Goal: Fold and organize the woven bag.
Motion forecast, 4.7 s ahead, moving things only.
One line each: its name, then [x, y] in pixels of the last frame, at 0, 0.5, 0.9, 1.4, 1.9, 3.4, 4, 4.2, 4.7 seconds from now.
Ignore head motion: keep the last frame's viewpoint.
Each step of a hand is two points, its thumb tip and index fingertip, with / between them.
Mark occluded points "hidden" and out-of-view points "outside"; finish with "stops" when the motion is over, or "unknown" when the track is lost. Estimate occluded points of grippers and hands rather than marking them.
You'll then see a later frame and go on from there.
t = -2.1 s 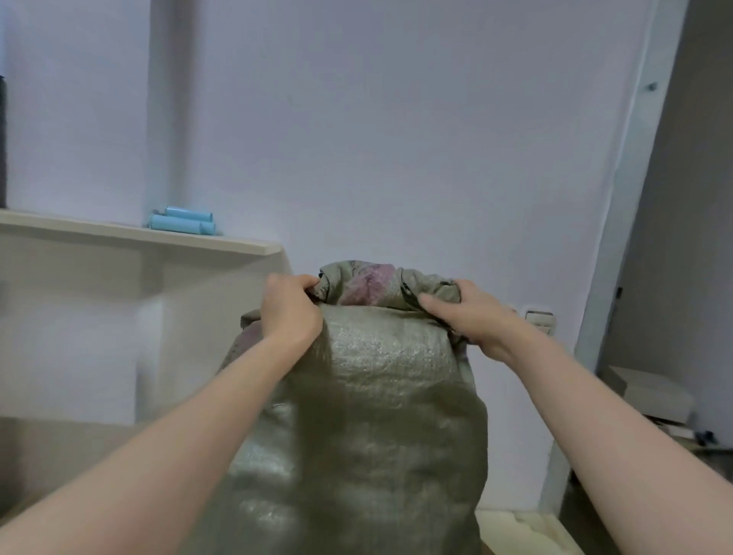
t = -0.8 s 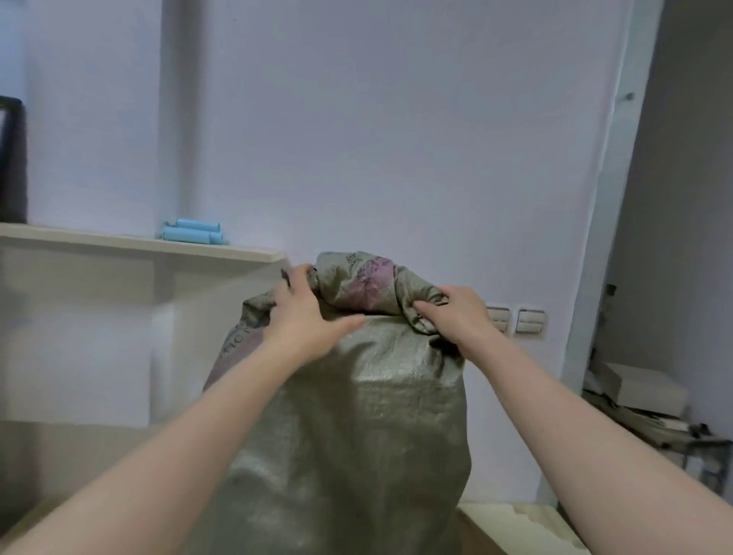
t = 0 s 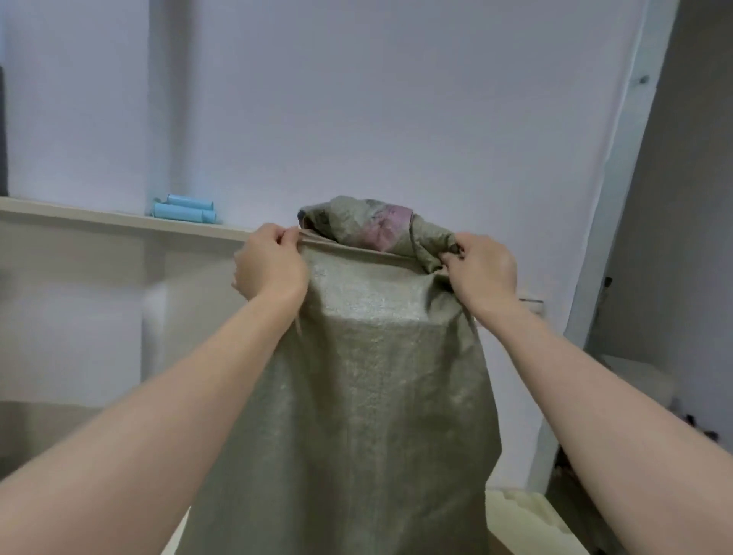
green woven bag: [355, 383] [349, 380] [370, 408] [346, 358] [333, 378] [345, 393] [327, 409] [322, 446] [329, 441]
left hand: [287, 221]/[295, 236] [299, 252]/[301, 272] [324, 295]/[283, 315] [265, 214]/[276, 222] [266, 214]/[275, 223] [317, 225]/[317, 220] [323, 311]/[265, 279] [293, 355]/[286, 323] [324, 381]/[240, 348]
right hand: [443, 254]/[444, 261] [429, 275]/[431, 283] [444, 335]/[448, 326] [434, 235]/[435, 226] [431, 265]/[427, 256] [400, 255]/[394, 252] [415, 300]/[407, 295] [355, 340]/[357, 330] [419, 372]/[414, 347]

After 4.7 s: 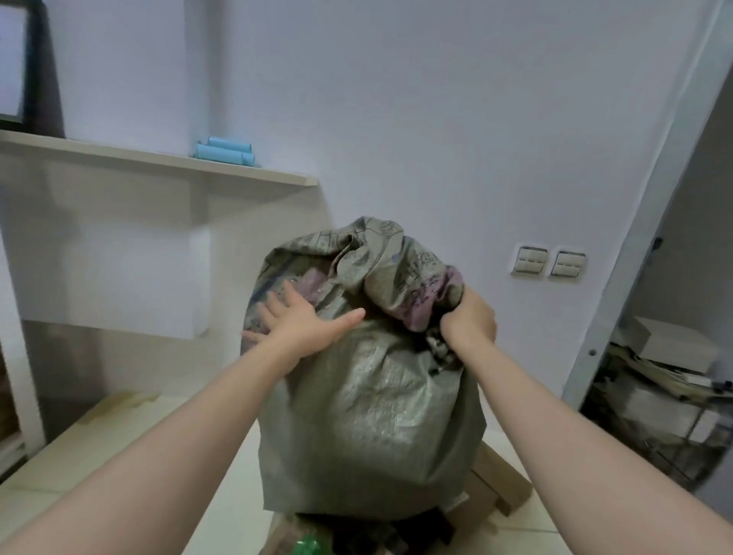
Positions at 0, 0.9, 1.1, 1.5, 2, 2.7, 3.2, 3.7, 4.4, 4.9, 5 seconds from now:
green woven bag: [366, 372] [390, 337] [387, 334] [365, 365] [371, 377] [363, 357] [375, 336] [374, 358] [372, 373] [364, 366] [361, 345]
left hand: [364, 317]/[284, 286] [353, 184]/[351, 203] [349, 174]/[345, 189] [373, 245]/[310, 182] [327, 298]/[335, 289] [317, 252]/[323, 274] [329, 223]/[333, 223] [361, 250]/[376, 274] [368, 286]/[326, 262] [327, 289]/[320, 241] [328, 253]/[326, 202]
right hand: [455, 315]/[450, 292] [472, 265]/[469, 254] [478, 252]/[471, 239] [465, 279]/[452, 220] [401, 303]/[443, 284] [453, 290]/[434, 255] [447, 269]/[430, 244] [422, 286]/[405, 259] [415, 312]/[414, 298] [388, 296]/[395, 270] [399, 263]/[406, 239]

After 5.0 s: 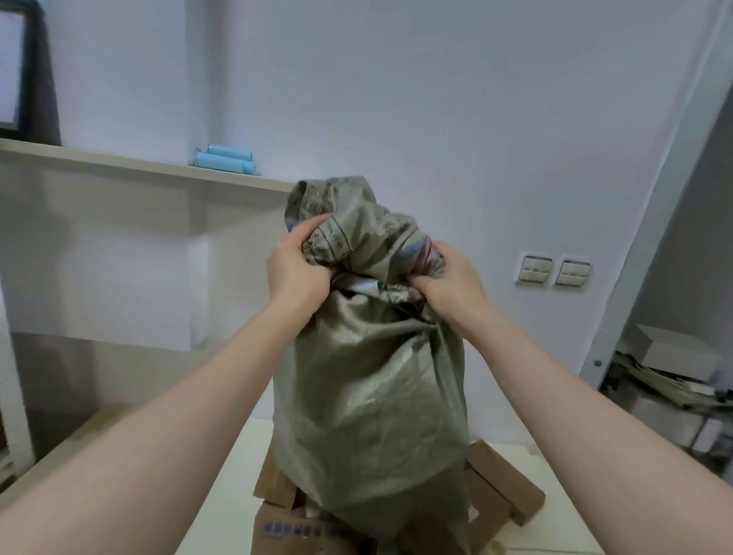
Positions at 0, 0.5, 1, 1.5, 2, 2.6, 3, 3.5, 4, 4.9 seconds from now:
green woven bag: [369, 360] [374, 388] [380, 408] [381, 385] [395, 415] [390, 403] [397, 391] [390, 406] [388, 400] [364, 373]
left hand: [334, 265]/[333, 213] [343, 312]/[359, 255] [378, 325]/[359, 284] [348, 292]/[353, 266] [429, 323]/[396, 299] [405, 320]/[359, 270] [428, 288]/[361, 231] [410, 333]/[383, 277] [431, 360]/[412, 284] [379, 338]/[380, 264]
right hand: [408, 275]/[415, 249] [406, 288]/[414, 277] [421, 328]/[431, 302] [438, 283]/[443, 260] [474, 312]/[471, 298] [400, 306]/[444, 285] [446, 302]/[466, 277] [419, 329]/[432, 292] [420, 310]/[439, 290] [400, 287]/[428, 289]

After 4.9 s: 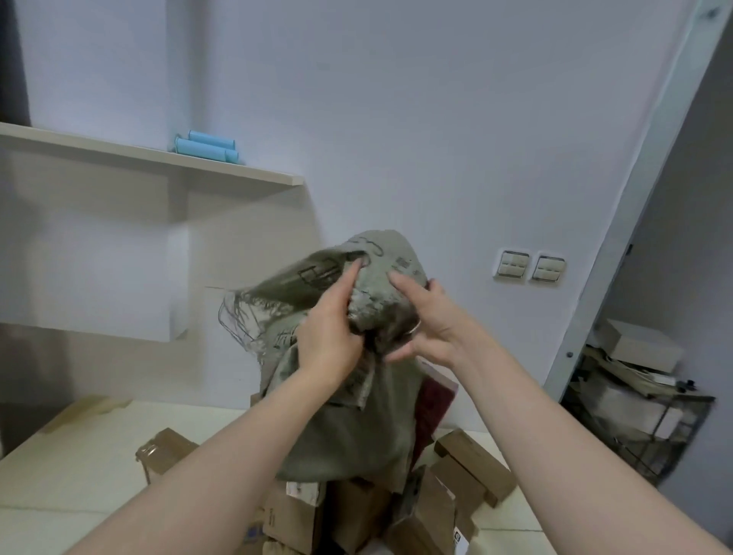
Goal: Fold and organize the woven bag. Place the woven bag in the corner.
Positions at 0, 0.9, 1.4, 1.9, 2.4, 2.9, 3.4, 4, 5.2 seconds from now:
green woven bag: [344, 360] [369, 347] [325, 265] [305, 288] [336, 318] [255, 332] [137, 377] [83, 409] [79, 391]
left hand: [359, 326]/[361, 254] [419, 345]/[342, 248] [331, 237]/[255, 206] [276, 318]/[287, 244] [322, 362]/[277, 294] [238, 328]/[199, 301] [103, 368]/[70, 357] [73, 423]/[80, 395] [231, 402]/[241, 398]
right hand: [380, 277]/[408, 280] [403, 316]/[404, 293] [358, 357]/[375, 346] [417, 254]/[384, 310] [362, 316]/[355, 309] [284, 338]/[296, 328] [156, 381]/[163, 373] [107, 398]/[112, 411] [246, 436]/[238, 431]

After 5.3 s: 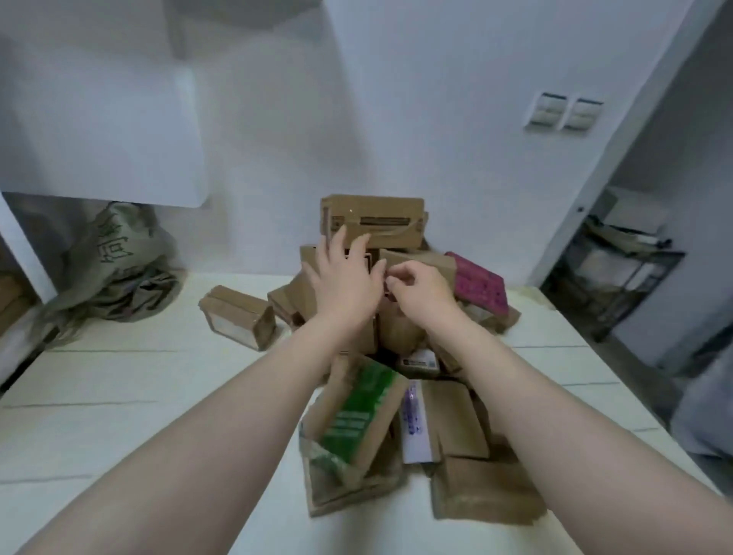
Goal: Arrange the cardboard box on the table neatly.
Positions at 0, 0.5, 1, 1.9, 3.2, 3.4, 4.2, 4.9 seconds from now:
pink cardboard box: [478, 284] [477, 282] [543, 319] stops
box with green tape: [355, 418] [355, 418] [355, 418] [355, 418] [355, 418] [355, 418] [355, 418] [222, 456]
box with black stripe print: [373, 221] [368, 227] [278, 199] [178, 273] stops
box with large white shipping label: [356, 303] [356, 303] [281, 275] [239, 335] [220, 344] stops
box with blue lettering: [316, 353] [316, 353] [316, 353] [342, 342] [352, 341] [339, 350] [318, 357] [302, 357]
box with yellowish tape: hidden [406, 227] [406, 227] [406, 227] [360, 258] [358, 269] stops
small box with white and blue label: [467, 330] [467, 330] [467, 330] [424, 344] [417, 350] [418, 344] [435, 334] [435, 334]
left hand: [380, 257]/[366, 234] [425, 263]/[445, 211] [295, 310]/[288, 276] [307, 324]/[282, 330] [395, 292]/[394, 278] [353, 335]/[359, 319] [338, 340]/[324, 324] [340, 434]/[342, 381]
right hand: [388, 275]/[381, 271] [464, 268]/[501, 271] [325, 279]/[350, 260] [406, 325]/[410, 317] [410, 309]/[406, 299] [416, 347]/[401, 326] [407, 377]/[398, 343] [431, 490]/[410, 434]

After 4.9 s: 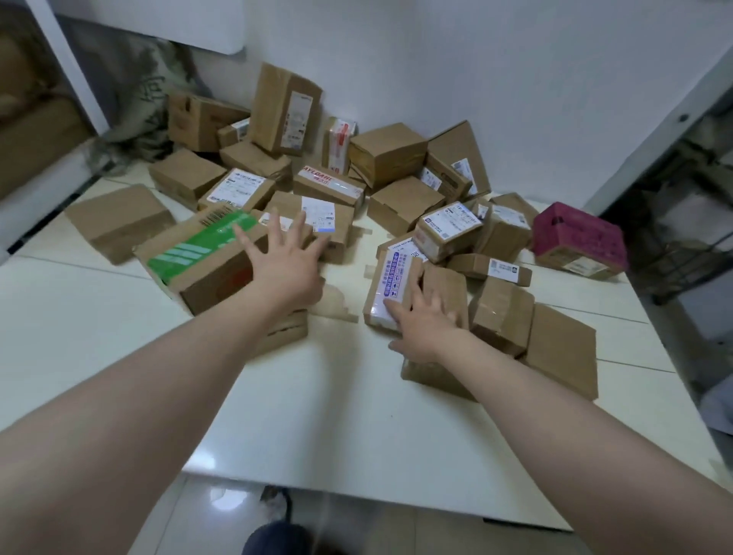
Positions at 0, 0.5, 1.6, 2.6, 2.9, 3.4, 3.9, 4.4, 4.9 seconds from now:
pink cardboard box: [578, 241] [578, 241] [578, 241] [596, 244] [601, 234] [609, 201] [597, 205] [601, 208] [604, 209]
box with green tape: [204, 254] [84, 257] hidden hidden hidden hidden hidden hidden hidden
box with purple and white tape: [393, 289] [382, 267] [384, 270] [384, 270] hidden hidden hidden hidden hidden
plain taped brown box: [444, 298] [439, 291] [469, 314] hidden hidden hidden hidden hidden hidden
small box with barcode label: [504, 231] [504, 231] [510, 234] [516, 206] stops
left hand: [316, 271]/[328, 228] [222, 266]/[228, 237] [477, 254]/[459, 222] [581, 234]/[562, 217] [602, 230]/[584, 214] [618, 210]/[610, 177] [557, 250]/[548, 215] [550, 235]/[553, 213] [550, 243]/[537, 215]
right hand: [393, 342]/[387, 296] [370, 320]/[379, 274] [500, 265]/[495, 235] [610, 265]/[619, 234] [612, 251]/[631, 236] [638, 212]/[640, 219] [593, 214]/[614, 199] [618, 222]/[634, 206] [554, 221]/[559, 226]

